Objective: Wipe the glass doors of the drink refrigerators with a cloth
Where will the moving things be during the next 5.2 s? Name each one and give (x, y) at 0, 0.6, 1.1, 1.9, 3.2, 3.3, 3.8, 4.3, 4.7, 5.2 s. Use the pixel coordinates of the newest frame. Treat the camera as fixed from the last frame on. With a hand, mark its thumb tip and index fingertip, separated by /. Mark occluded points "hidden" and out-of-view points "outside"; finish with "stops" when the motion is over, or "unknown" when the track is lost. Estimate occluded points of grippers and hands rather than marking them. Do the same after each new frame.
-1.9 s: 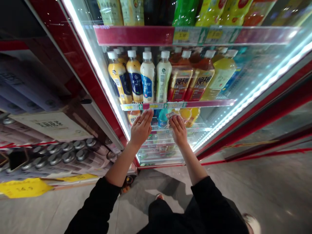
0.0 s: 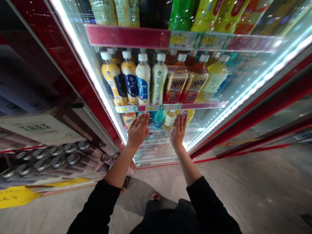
small crumpled white cloth: (178, 118) (194, 113) (191, 111) (216, 108) (215, 111) (212, 111) (219, 111) (207, 114) (207, 118) (205, 118)
left hand: (145, 125)/(149, 113) (146, 125)/(145, 112) (157, 125)/(155, 112) (182, 121)/(192, 111) (182, 122)/(188, 111) (183, 122)/(188, 112) (185, 121)/(192, 112) (190, 120)/(202, 114) (194, 122)/(207, 116) (190, 121)/(200, 114)
right hand: (176, 126)/(176, 115) (193, 124)/(192, 112) (193, 124)/(188, 113) (211, 120)/(220, 107) (213, 120)/(215, 109) (208, 122)/(206, 111) (212, 121)/(212, 110) (204, 124)/(208, 120) (204, 124)/(210, 123) (203, 123)/(206, 118)

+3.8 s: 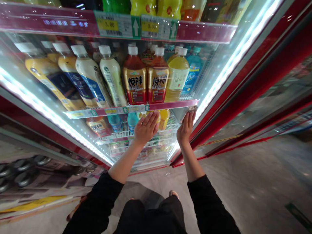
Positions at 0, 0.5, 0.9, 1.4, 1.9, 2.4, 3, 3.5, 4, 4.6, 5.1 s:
small crumpled white cloth: (191, 111) (177, 115) (176, 119) (175, 120) (179, 124) (188, 124) (191, 125) (195, 121) (189, 120) (175, 125) (167, 128)
left hand: (155, 124)/(158, 114) (159, 123)/(164, 115) (164, 125)/(173, 118) (161, 124)/(168, 116) (161, 129)/(166, 119) (161, 129)/(166, 120) (161, 131)/(167, 126) (162, 131)/(167, 131) (161, 131)/(167, 131) (152, 138)/(158, 130) (132, 139)/(135, 137)
right hand: (185, 122)/(184, 111) (177, 126)/(176, 121) (176, 125)/(178, 124) (176, 125)/(175, 119) (183, 127)/(179, 125) (189, 129)/(186, 124) (190, 129)/(192, 122) (196, 124)/(194, 119) (187, 123)/(186, 118) (177, 127)/(171, 124) (169, 130)/(161, 127)

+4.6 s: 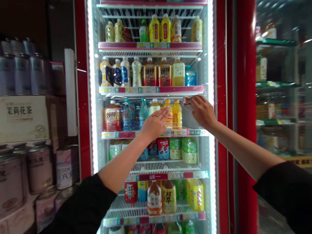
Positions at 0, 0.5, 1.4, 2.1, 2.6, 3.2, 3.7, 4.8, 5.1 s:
small crumpled white cloth: (188, 103) (179, 104) (151, 110) (156, 107) (152, 110) (151, 110) (133, 110) (114, 105) (121, 111)
left hand: (163, 122)/(169, 110) (140, 122)/(144, 107) (141, 123)/(143, 109) (142, 123)/(143, 109) (141, 124)/(143, 109) (122, 123)/(125, 110) (122, 125)/(128, 111) (104, 127)/(108, 113) (104, 128)/(107, 114)
right hand: (190, 104)/(183, 104) (182, 108)/(172, 102) (155, 112)/(144, 103) (161, 112)/(150, 106) (157, 112)/(145, 105) (153, 114)/(143, 105) (139, 114)/(128, 107) (117, 106)/(105, 97) (123, 113)/(113, 103)

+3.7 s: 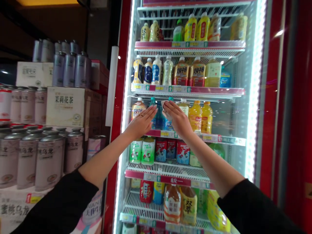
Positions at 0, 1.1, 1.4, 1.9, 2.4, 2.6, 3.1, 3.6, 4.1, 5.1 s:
small crumpled white cloth: (165, 108) (146, 101) (152, 108) (145, 107) (132, 105) (135, 99) (129, 106) (122, 111) (122, 109) (123, 121)
left hand: (150, 122)/(159, 109) (133, 121)/(139, 108) (133, 123)/(139, 110) (131, 126)/(136, 112) (117, 110)/(120, 93) (113, 110)/(114, 93) (115, 111)/(111, 95) (114, 112)/(110, 96) stops
right hand: (169, 113)/(160, 104) (149, 102)/(140, 92) (154, 110)/(146, 99) (146, 108)/(136, 99) (135, 111)/(126, 104) (137, 104)/(129, 95) (135, 111)/(123, 106) (127, 115)/(118, 111) (128, 115)/(117, 111) (130, 124)/(120, 119)

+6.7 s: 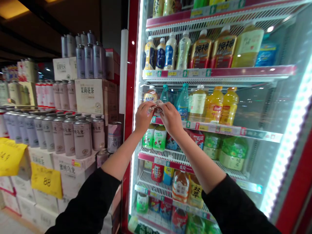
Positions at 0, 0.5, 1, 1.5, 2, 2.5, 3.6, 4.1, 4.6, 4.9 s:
small crumpled white cloth: (156, 107) (159, 107) (151, 102) (160, 108) (160, 104) (164, 109) (173, 113) (175, 101) (180, 98) (182, 111)
left hand: (154, 107)/(156, 105) (161, 114)/(161, 103) (152, 111)/(156, 98) (155, 117)/(164, 107) (155, 114)/(166, 103) (161, 119)/(170, 108) (163, 122)/(178, 112) (170, 112)/(182, 96) (174, 109)/(186, 93) (171, 119)/(188, 110)
right hand: (161, 111)/(156, 109) (169, 116)/(157, 106) (176, 122)/(174, 108) (175, 123)/(174, 108) (175, 123)/(173, 108) (175, 123)/(172, 108) (200, 127)/(203, 111) (201, 127)/(206, 112) stops

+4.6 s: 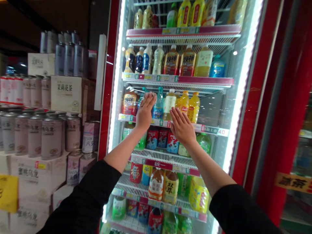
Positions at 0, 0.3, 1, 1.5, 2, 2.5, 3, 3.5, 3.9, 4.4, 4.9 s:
small crumpled white cloth: (152, 98) (153, 109) (156, 99) (163, 109) (171, 116) (182, 118) (188, 105) (188, 103) (185, 105) (197, 114) (205, 117)
left hand: (148, 107)/(156, 93) (145, 117)/(156, 107) (148, 108)/(162, 98) (153, 115)/(169, 108) (159, 124)/(176, 117) (172, 127)/(187, 119) (181, 117)/(195, 103) (181, 115)/(194, 100) (175, 115)/(194, 105) (186, 122)/(205, 116) (195, 126)/(211, 119)
right hand: (171, 123)/(171, 110) (172, 123)/(171, 111) (171, 124)/(170, 110) (172, 128)/(173, 115) (181, 134)/(178, 123) (188, 130)/(192, 117) (190, 131)/(194, 118) (195, 134)/(199, 122) (196, 137)/(205, 125) (196, 140)/(204, 128) (198, 141)/(204, 129)

